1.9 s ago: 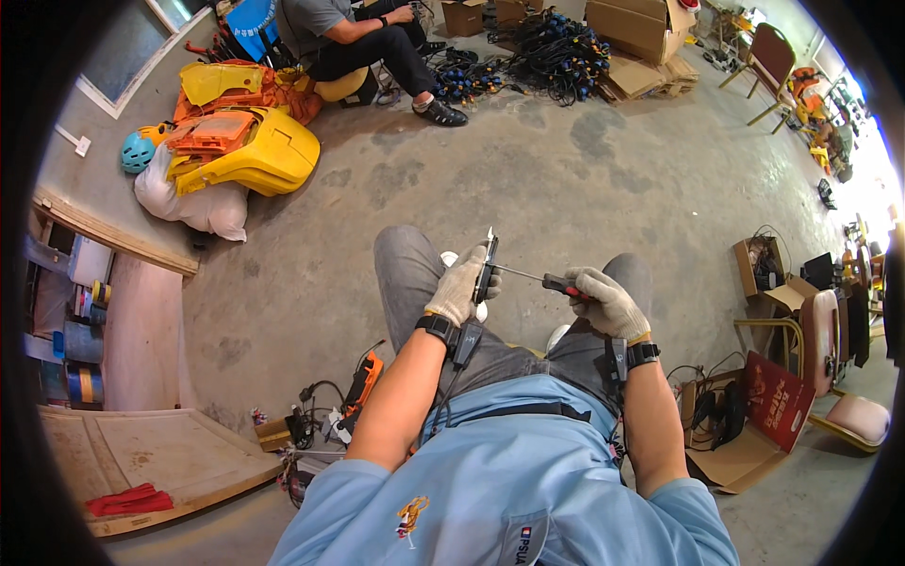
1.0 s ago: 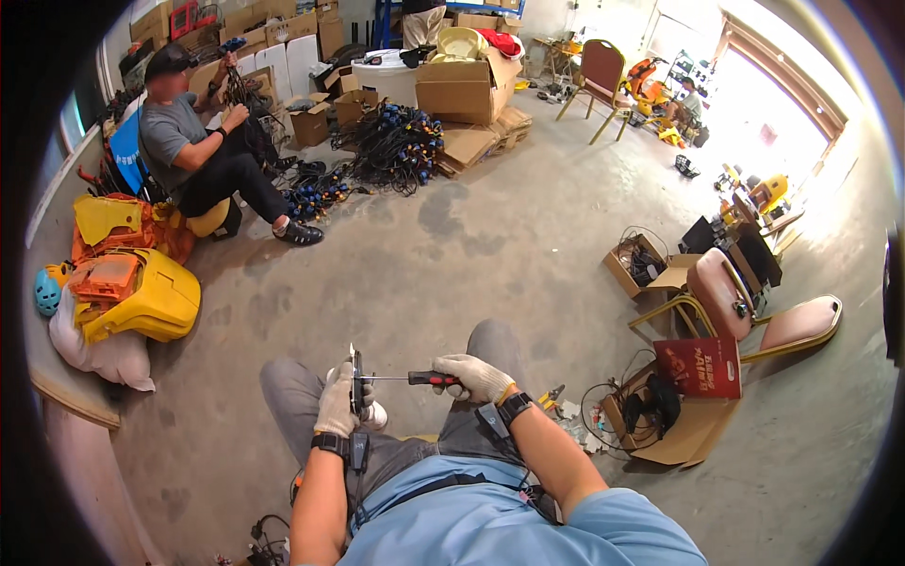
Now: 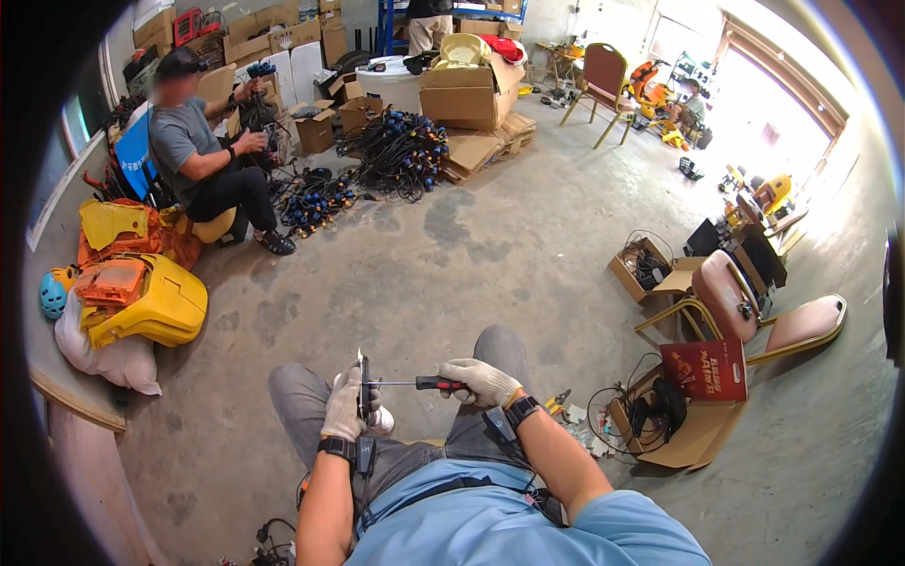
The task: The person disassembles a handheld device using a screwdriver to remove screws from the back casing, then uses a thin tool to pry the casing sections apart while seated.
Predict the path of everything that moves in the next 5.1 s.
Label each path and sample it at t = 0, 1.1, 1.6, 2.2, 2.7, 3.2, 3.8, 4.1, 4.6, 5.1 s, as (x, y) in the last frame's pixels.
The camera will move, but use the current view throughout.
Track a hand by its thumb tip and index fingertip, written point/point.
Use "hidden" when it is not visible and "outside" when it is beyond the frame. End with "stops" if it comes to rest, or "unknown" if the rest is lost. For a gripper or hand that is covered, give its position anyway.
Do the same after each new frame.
right hand: (442, 368)/(442, 381) (444, 368)/(444, 380) (453, 382)/(449, 378) (447, 360)/(440, 366) (454, 359)/(445, 361) (452, 355)/(442, 369) (451, 356)/(442, 366) (452, 355)/(443, 357) (456, 360)/(447, 355) (444, 364)/(438, 366)

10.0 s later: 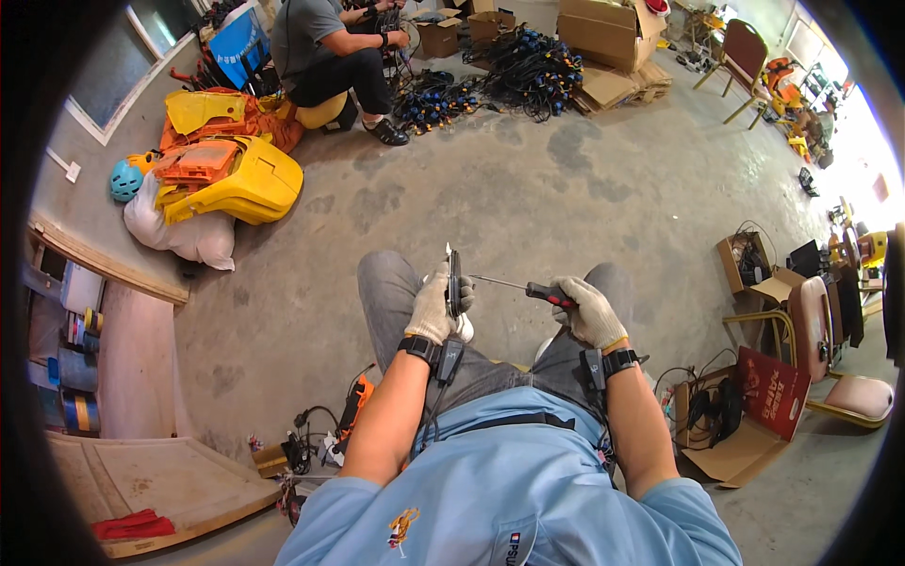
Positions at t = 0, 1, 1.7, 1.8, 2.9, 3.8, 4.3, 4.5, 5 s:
red and black screwdriver: (534, 290) (523, 294) (554, 275) (553, 272) (541, 278) (528, 299) stops
left hand: (441, 264)/(458, 268) (429, 259)/(455, 273) (446, 260)/(464, 272) (455, 260)/(468, 271) (452, 266)/(464, 267) (454, 262)/(465, 268) (456, 263)/(463, 262) stops
right hand: (566, 280)/(554, 283) (544, 313)/(542, 289) (571, 283)/(563, 278) (569, 289)/(562, 283) (568, 280)/(559, 274) (554, 291)/(544, 292) stops

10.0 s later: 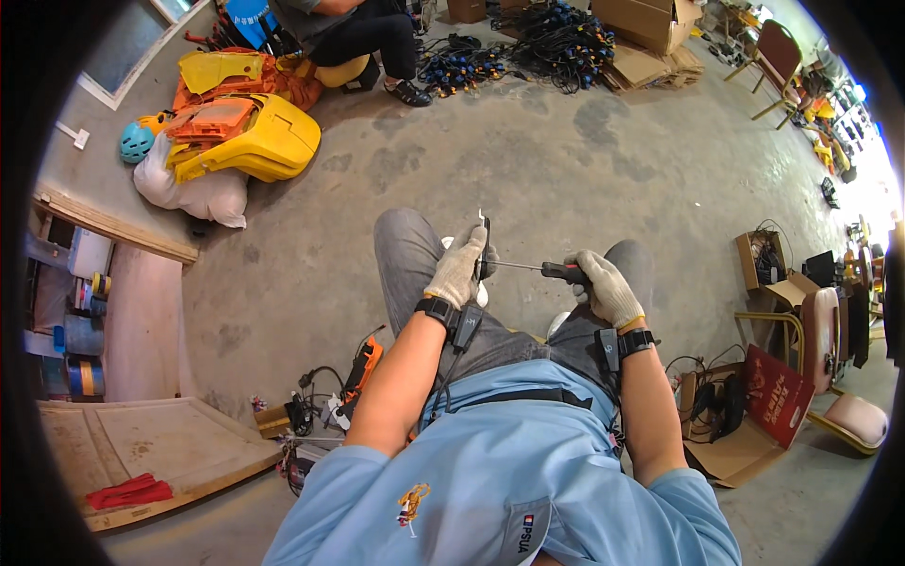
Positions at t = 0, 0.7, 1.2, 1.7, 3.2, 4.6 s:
red and black screwdriver: (550, 269) (549, 268) (549, 269) (550, 266) (555, 262) (569, 245)
white-edged device panel: (479, 246) (478, 246) (479, 245) (479, 245) (465, 233) (472, 238)

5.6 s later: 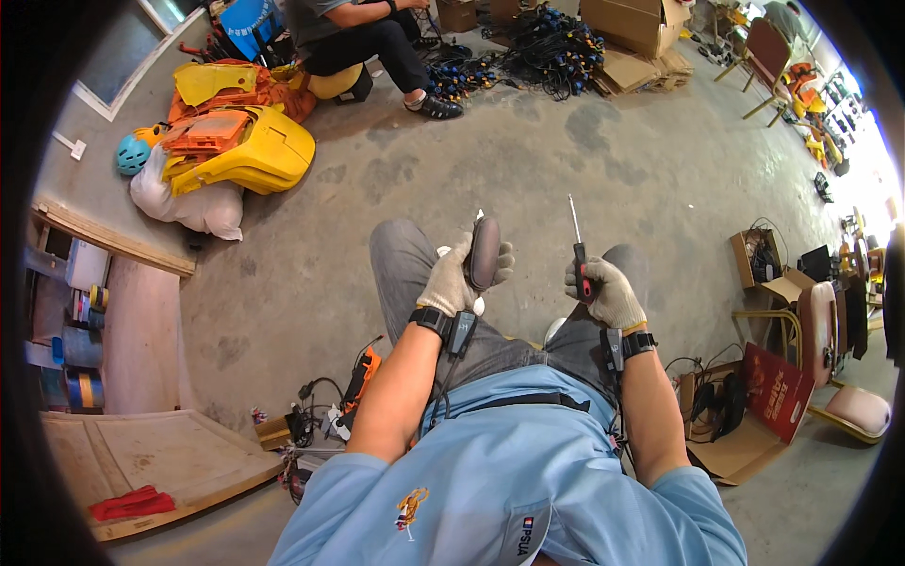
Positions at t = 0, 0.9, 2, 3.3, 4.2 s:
red and black screwdriver: (580, 255) (536, 234) (538, 259) (572, 256) (566, 263)
black oval device casing: (485, 253) (514, 267) (521, 286) (542, 288) (535, 290)
white-edged device panel: (475, 243) (503, 259) (510, 273) (503, 263) (510, 266)
left hand: (464, 234)/(495, 238) (519, 268)/(526, 247) (527, 291)/(534, 261) (512, 265)/(523, 256) (520, 277)/(523, 272)
right hand: (586, 264)/(577, 261) (516, 244)/(523, 244) (522, 269)/(520, 275) (553, 261)/(547, 258) (551, 269)/(545, 261)

